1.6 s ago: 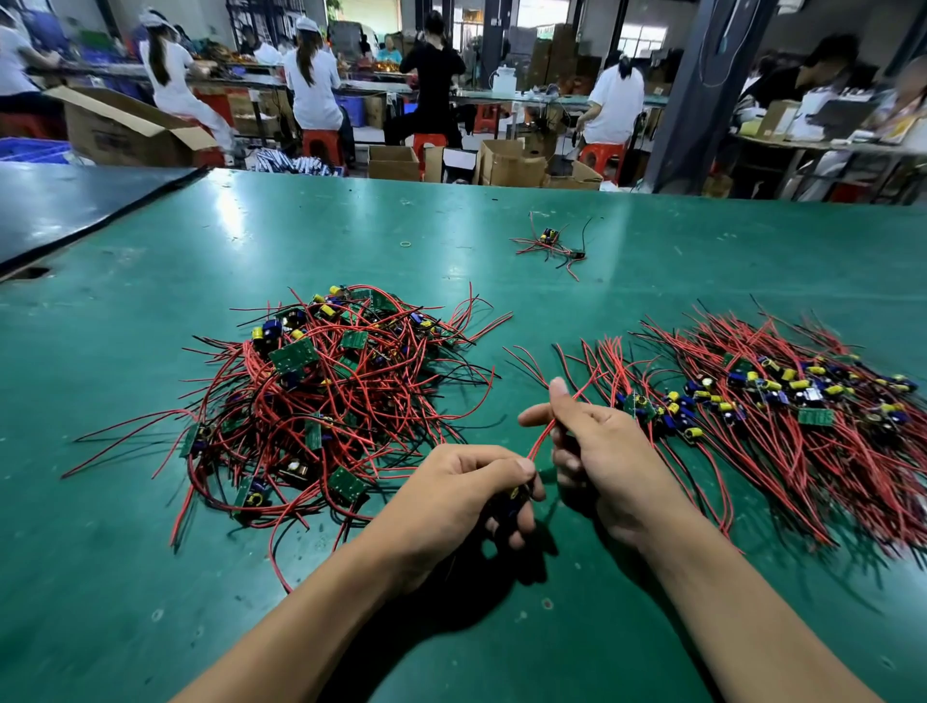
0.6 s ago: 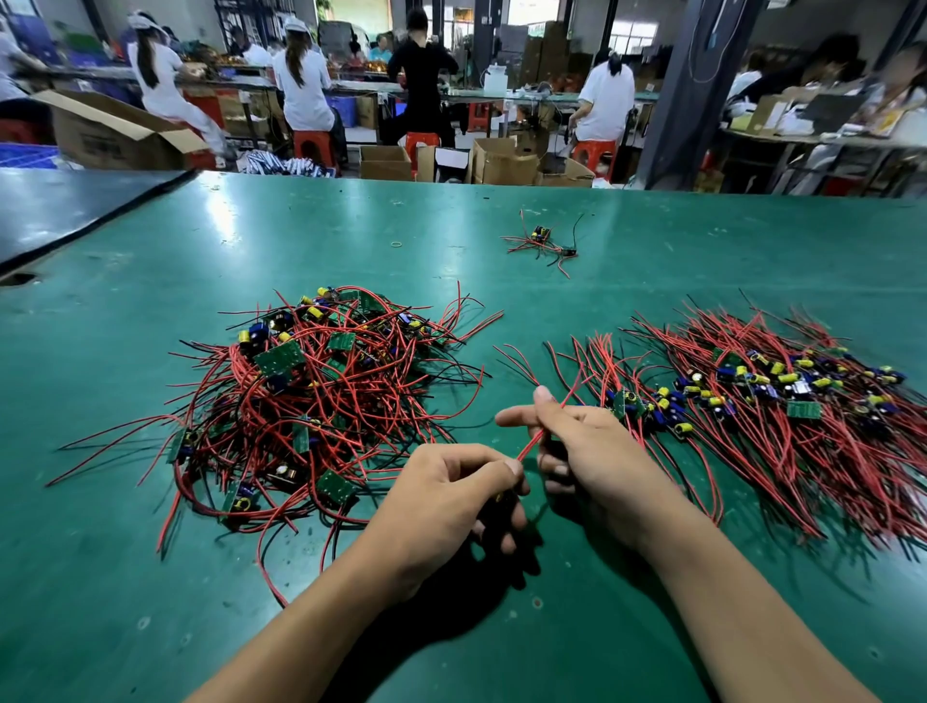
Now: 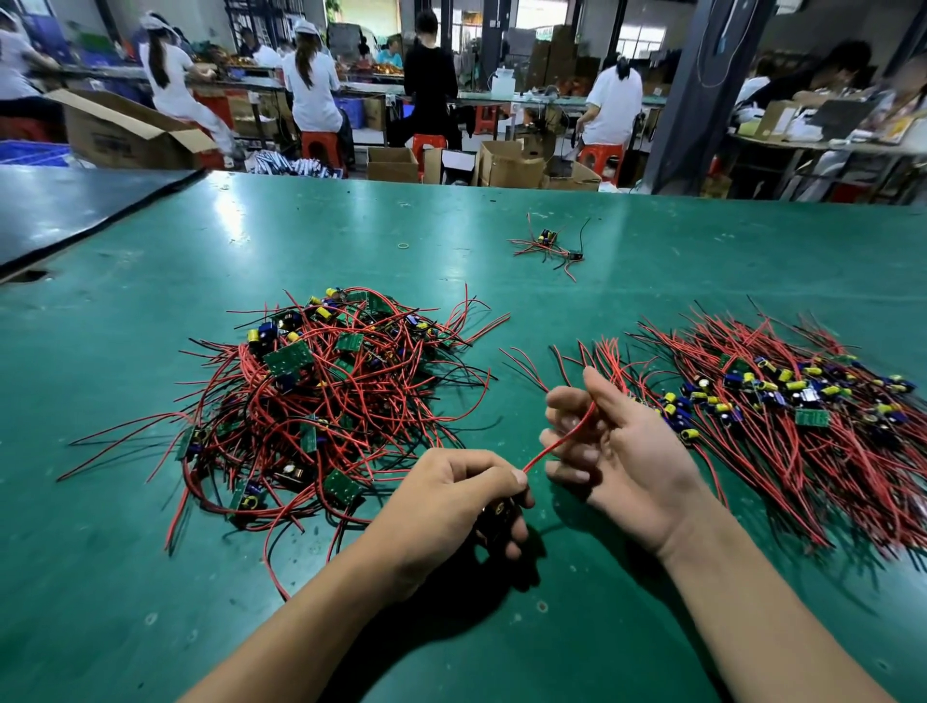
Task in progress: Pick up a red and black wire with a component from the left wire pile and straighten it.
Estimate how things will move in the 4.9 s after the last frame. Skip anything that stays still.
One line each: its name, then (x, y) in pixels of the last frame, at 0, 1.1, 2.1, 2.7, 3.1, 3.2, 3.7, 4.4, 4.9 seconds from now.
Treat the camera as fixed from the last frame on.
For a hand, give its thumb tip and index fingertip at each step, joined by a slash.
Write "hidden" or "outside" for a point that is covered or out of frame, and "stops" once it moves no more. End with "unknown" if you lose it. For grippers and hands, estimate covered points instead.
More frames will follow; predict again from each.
small circuit board with red and black wires: (498, 519) (490, 527) (462, 461) (482, 416) (496, 463) (502, 465) (495, 486) (497, 493) (492, 502)
left hand: (524, 476)/(534, 507) (527, 474)/(532, 499) (464, 414)/(474, 412) (464, 404)/(460, 397) (505, 422)/(520, 442) (509, 435)/(514, 440) (518, 463)/(509, 462) (506, 453)/(521, 467) (520, 468)/(523, 487)
right hand: (586, 363)/(549, 397) (559, 389)/(537, 410) (506, 449)/(512, 450) (518, 396)/(527, 429) (515, 428)/(512, 437) (499, 428)/(509, 437) (498, 426)/(479, 437) (490, 437)/(471, 435) (512, 402)/(502, 432)

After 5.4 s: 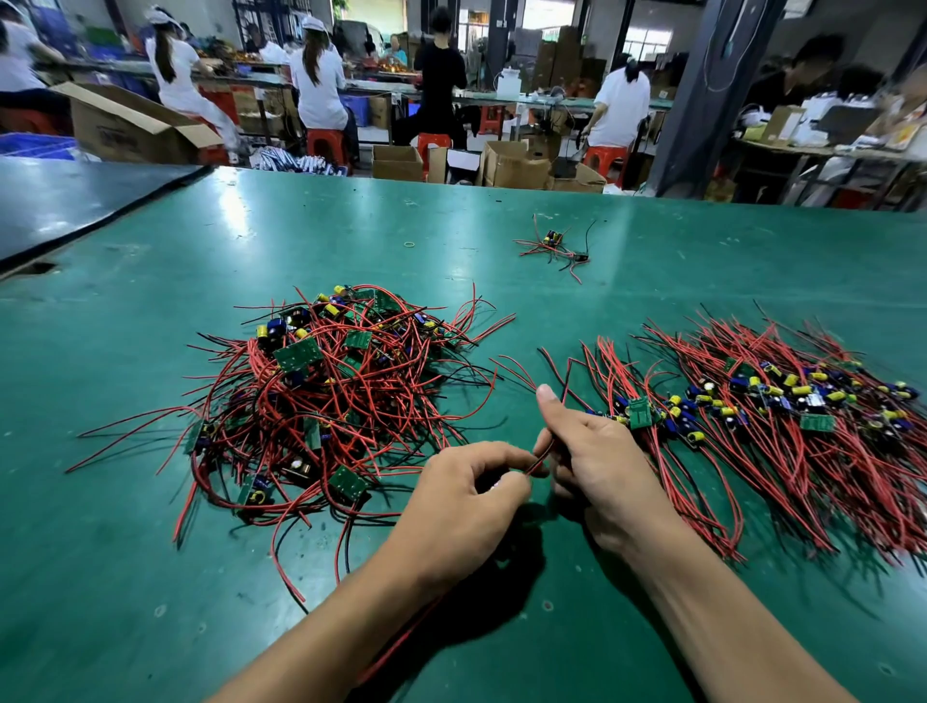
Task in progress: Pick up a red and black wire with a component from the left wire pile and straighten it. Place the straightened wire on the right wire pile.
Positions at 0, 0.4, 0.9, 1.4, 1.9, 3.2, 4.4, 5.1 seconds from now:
small circuit board with red and black wires: (490, 481) (477, 470) (484, 476) (472, 469) (478, 473) (490, 497) (497, 451) (601, 400)
left hand: (522, 473)/(546, 480) (523, 452)/(531, 481) (528, 456)/(515, 484) (514, 448)/(512, 470) (516, 452)/(529, 465) (520, 459)/(533, 477) (432, 382)/(491, 407) (497, 434)/(515, 433)
right hand: (540, 383)/(538, 451) (509, 414)/(488, 442) (539, 393)/(530, 438) (542, 396)/(517, 426) (563, 377)/(542, 416) (550, 381)/(575, 403) (541, 379)/(518, 410) (576, 404)/(595, 378)

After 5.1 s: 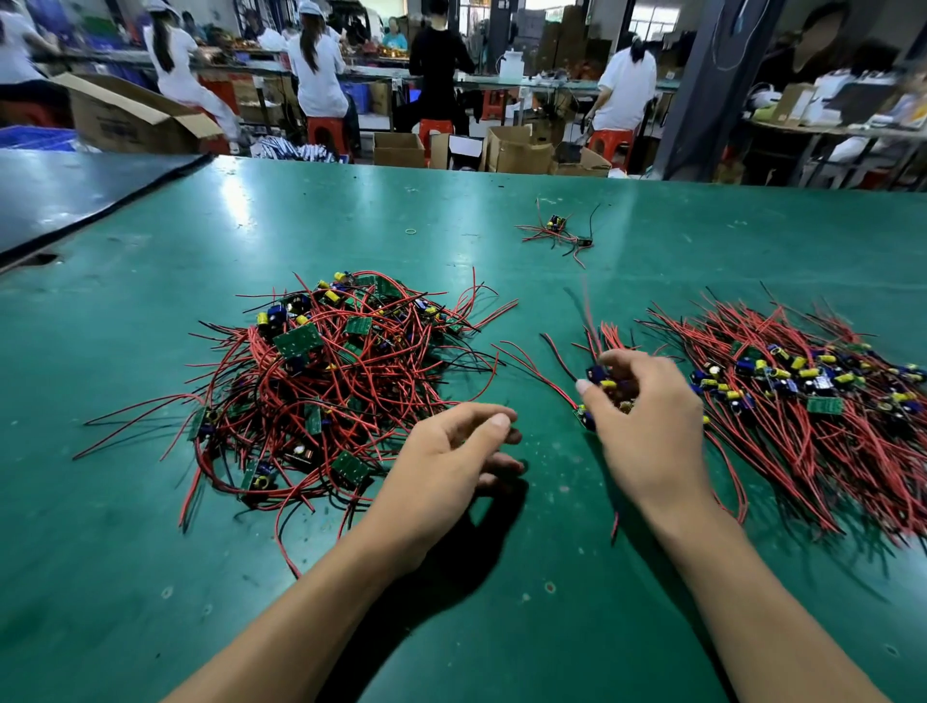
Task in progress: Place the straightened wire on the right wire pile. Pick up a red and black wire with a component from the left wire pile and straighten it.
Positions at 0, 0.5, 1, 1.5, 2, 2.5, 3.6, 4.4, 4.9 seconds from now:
small circuit board with red and black wires: (604, 384) (601, 392) (599, 399) (597, 406) stops
small circuit board with red and black wires: hidden hidden hidden hidden (415, 296) (509, 386) (487, 469) (481, 472) (484, 484)
left hand: (499, 418)/(517, 417) (478, 426)/(458, 386) (486, 427)/(500, 429) (420, 382)/(463, 372) (440, 398)/(469, 392) (465, 395)/(483, 403) (505, 437)/(511, 441) (507, 448)/(513, 448) (513, 456)/(510, 461)
right hand: (579, 388)/(599, 362) (569, 398)/(576, 403) (499, 406)/(498, 391) (347, 340)/(343, 310) (412, 289)/(415, 264) (512, 381)/(500, 368) (497, 401)/(481, 417) (485, 410)/(461, 427) (550, 360)/(517, 385)

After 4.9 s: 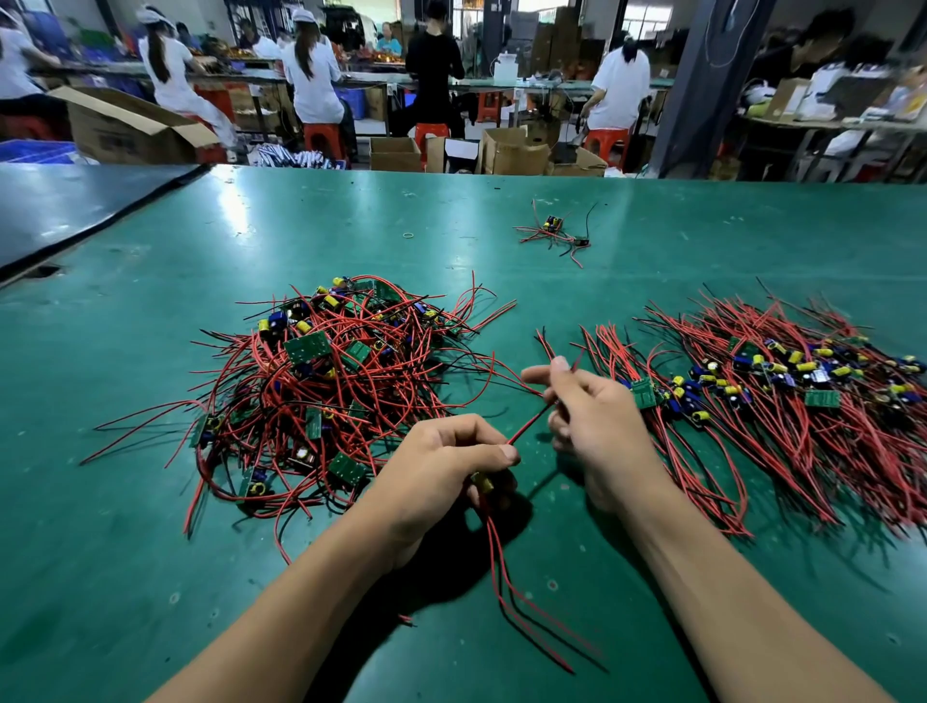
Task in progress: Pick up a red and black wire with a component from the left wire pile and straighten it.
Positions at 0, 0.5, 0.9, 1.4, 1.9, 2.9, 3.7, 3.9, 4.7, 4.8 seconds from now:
left hand: (513, 455)/(510, 461) (505, 434)/(516, 446) (506, 430)/(511, 447) (498, 431)/(495, 450) (503, 431)/(507, 444) (507, 433)/(514, 452) (507, 440)/(512, 458) (510, 442)/(514, 460) (516, 453)/(521, 471) (515, 449)/(518, 465)
right hand: (548, 360)/(516, 385) (491, 386)/(471, 421) (505, 375)/(459, 404) (490, 392)/(493, 429) (510, 387)/(514, 384) (517, 375)/(498, 394) (530, 370)/(510, 404) (548, 369)/(525, 390) (564, 361)/(540, 402) (567, 352)/(527, 391)

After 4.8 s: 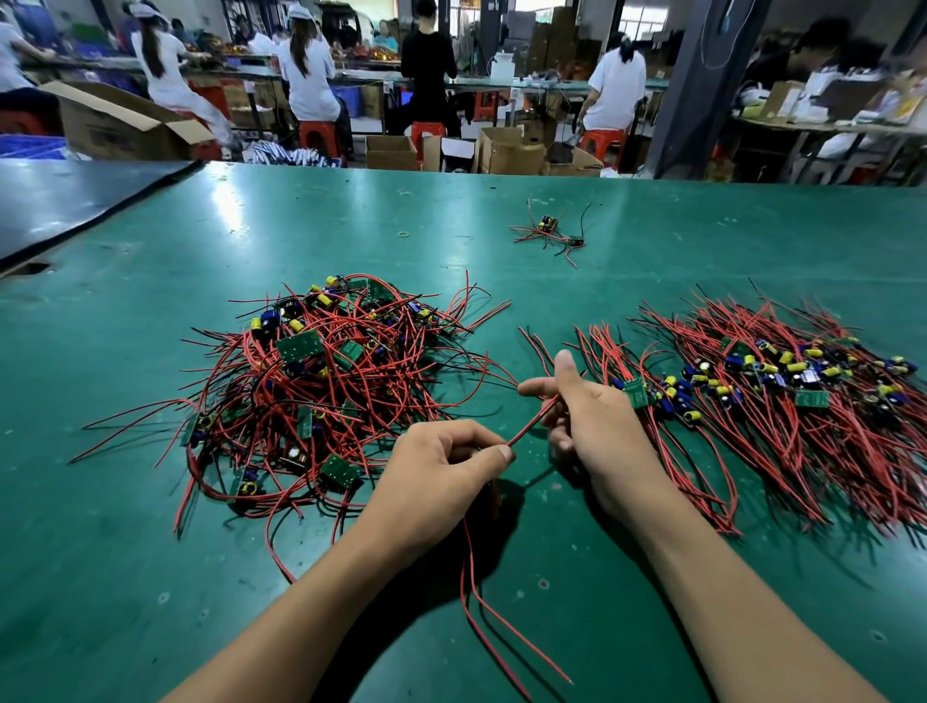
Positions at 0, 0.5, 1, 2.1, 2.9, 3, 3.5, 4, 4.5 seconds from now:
small circuit board with red and black wires: (471, 486) (470, 484) (471, 484) (478, 476) (458, 406) (477, 391) (506, 406) (516, 415) (512, 473)
left hand: (507, 449)/(510, 464) (502, 447)/(505, 462) (500, 444)/(503, 459) (496, 445)/(507, 443) (449, 380)/(440, 372) (454, 385)/(446, 371) (480, 410)/(498, 393) (493, 415)/(512, 395) (539, 464)/(521, 453)
right hand: (559, 352)/(520, 391) (521, 380)/(508, 405) (566, 349)/(532, 401) (542, 355)/(511, 382) (471, 413)/(484, 439) (494, 394)/(498, 421) (535, 418)/(528, 437) (516, 385)/(511, 393) (486, 409)/(500, 436)

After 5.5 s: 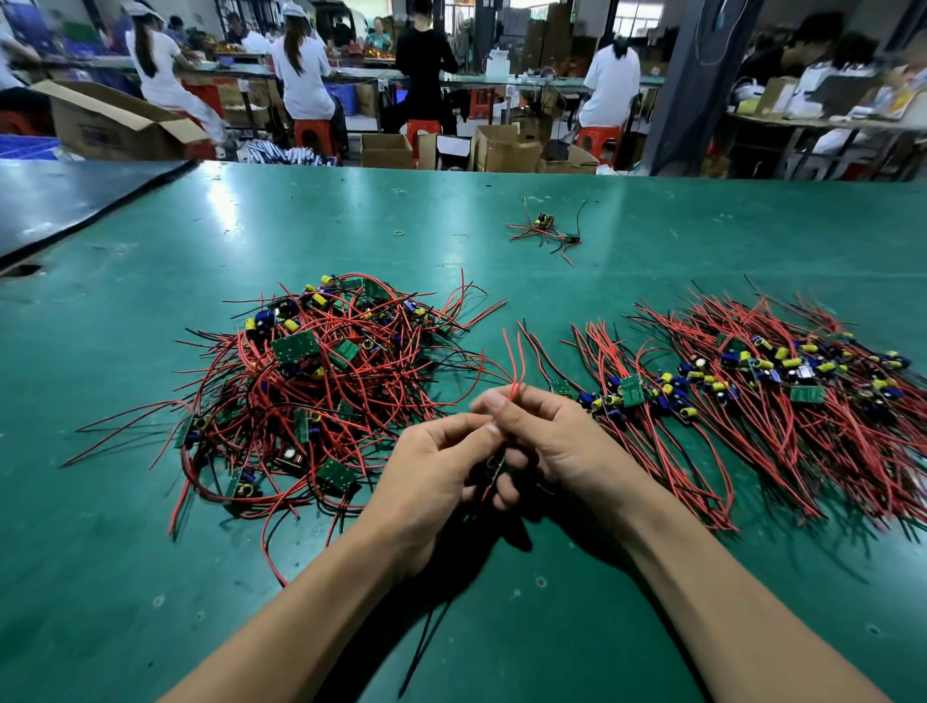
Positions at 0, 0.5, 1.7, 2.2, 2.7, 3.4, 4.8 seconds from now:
small circuit board with red and black wires: (490, 467) (484, 479) (480, 493) (477, 483) (481, 494) (481, 495) (480, 440)
left hand: (509, 427)/(524, 441) (505, 437)/(512, 453) (517, 436)/(515, 457) (502, 423)/(517, 449) (509, 432)/(516, 459) (503, 436)/(514, 461) (414, 362)/(473, 375)
right hand: (483, 397)/(472, 413) (512, 374)/(497, 393) (510, 364)/(500, 397) (489, 384)/(464, 419) (524, 362)/(498, 396) (486, 393)/(468, 429) (462, 446)/(484, 423)

